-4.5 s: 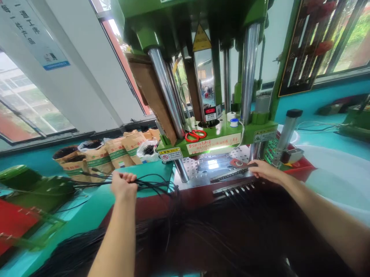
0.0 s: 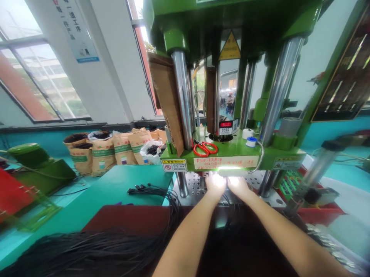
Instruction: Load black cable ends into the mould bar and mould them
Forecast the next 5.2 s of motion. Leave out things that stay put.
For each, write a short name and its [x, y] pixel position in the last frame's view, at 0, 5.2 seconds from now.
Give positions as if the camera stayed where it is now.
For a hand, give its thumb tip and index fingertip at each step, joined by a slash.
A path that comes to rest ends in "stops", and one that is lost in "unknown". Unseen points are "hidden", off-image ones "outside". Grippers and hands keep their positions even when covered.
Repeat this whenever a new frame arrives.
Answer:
bunch of black cables: [229, 206] [231, 222]

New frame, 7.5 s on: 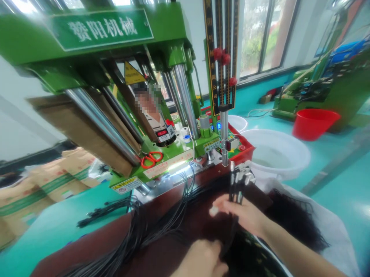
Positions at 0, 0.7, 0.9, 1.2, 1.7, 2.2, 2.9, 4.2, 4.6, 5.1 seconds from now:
bunch of black cables: [232, 219] [234, 182] [231, 180] [231, 178] [237, 177] [246, 183] [249, 217] [250, 219] [234, 209] [167, 218]
left hand: [221, 262]/[222, 253] [239, 189]/[237, 189] [239, 190]/[236, 188] [240, 187]/[233, 186] [240, 177]/[238, 183] [250, 187]/[248, 195] [250, 204]/[257, 216] [244, 193]/[260, 207] [243, 198]/[244, 199] [172, 203]/[189, 218]
right hand: [225, 200]/[219, 201] [240, 184]/[235, 182] [237, 181]/[236, 184] [239, 177]/[238, 181] [252, 170]/[254, 172] [255, 168]/[248, 166] [230, 178]/[220, 182] [249, 191]/[236, 191] [245, 178]/[242, 183] [271, 192]/[275, 201]

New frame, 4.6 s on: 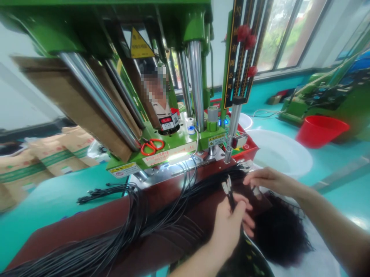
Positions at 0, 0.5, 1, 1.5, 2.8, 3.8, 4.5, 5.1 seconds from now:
bunch of black cables: [235, 209] [166, 214] [246, 222] [243, 224] [226, 221] [221, 222] [220, 222] [218, 225]
left hand: [245, 200]/[245, 200] [173, 198]/[189, 217] [252, 206]/[261, 221] [242, 195]/[253, 211] [236, 197]/[233, 209] [226, 194]/[222, 200] [216, 193]/[220, 199] [224, 195]/[222, 209]
right hand: [250, 180]/[245, 184] [275, 197]/[277, 206] [240, 186]/[228, 171] [228, 201]/[213, 201] [234, 187]/[225, 187] [234, 189]/[228, 184] [232, 193]/[225, 187] [231, 194]/[224, 189]

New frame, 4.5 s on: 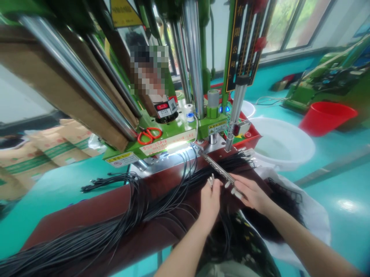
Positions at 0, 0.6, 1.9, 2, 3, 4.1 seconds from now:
metal mould bar: [221, 171] [219, 174] [218, 176] [218, 177] [217, 180] [216, 184]
bunch of black cables: [221, 208] [219, 211] [217, 213] [217, 214] [215, 214] [211, 219]
left hand: [217, 180]/[221, 187] [225, 183]/[223, 196] [217, 179]/[212, 188] [216, 179]/[211, 188] [208, 178]/[207, 194] [203, 182]/[202, 197]
right hand: [233, 180]/[226, 175] [232, 182]/[225, 176] [232, 184]/[224, 177] [232, 186]/[223, 179] [233, 187]/[223, 181] [234, 188]/[223, 183]

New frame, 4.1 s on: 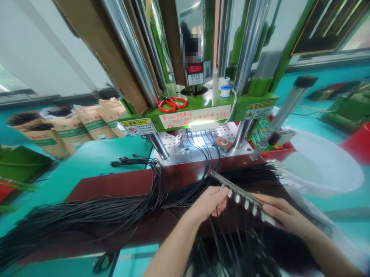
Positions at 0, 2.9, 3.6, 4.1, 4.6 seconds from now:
metal mould bar: [238, 192] [222, 163] [222, 163] [222, 163] hidden
bunch of black cables: [206, 160] [206, 160] [210, 151] [202, 141] [215, 152]
bunch of black cables: [227, 227] [221, 180] [221, 180] [221, 180] hidden
left hand: [228, 187]/[223, 203] [195, 168]/[195, 167] [209, 143]/[213, 143] [205, 141]/[213, 136] [215, 143]/[222, 144]

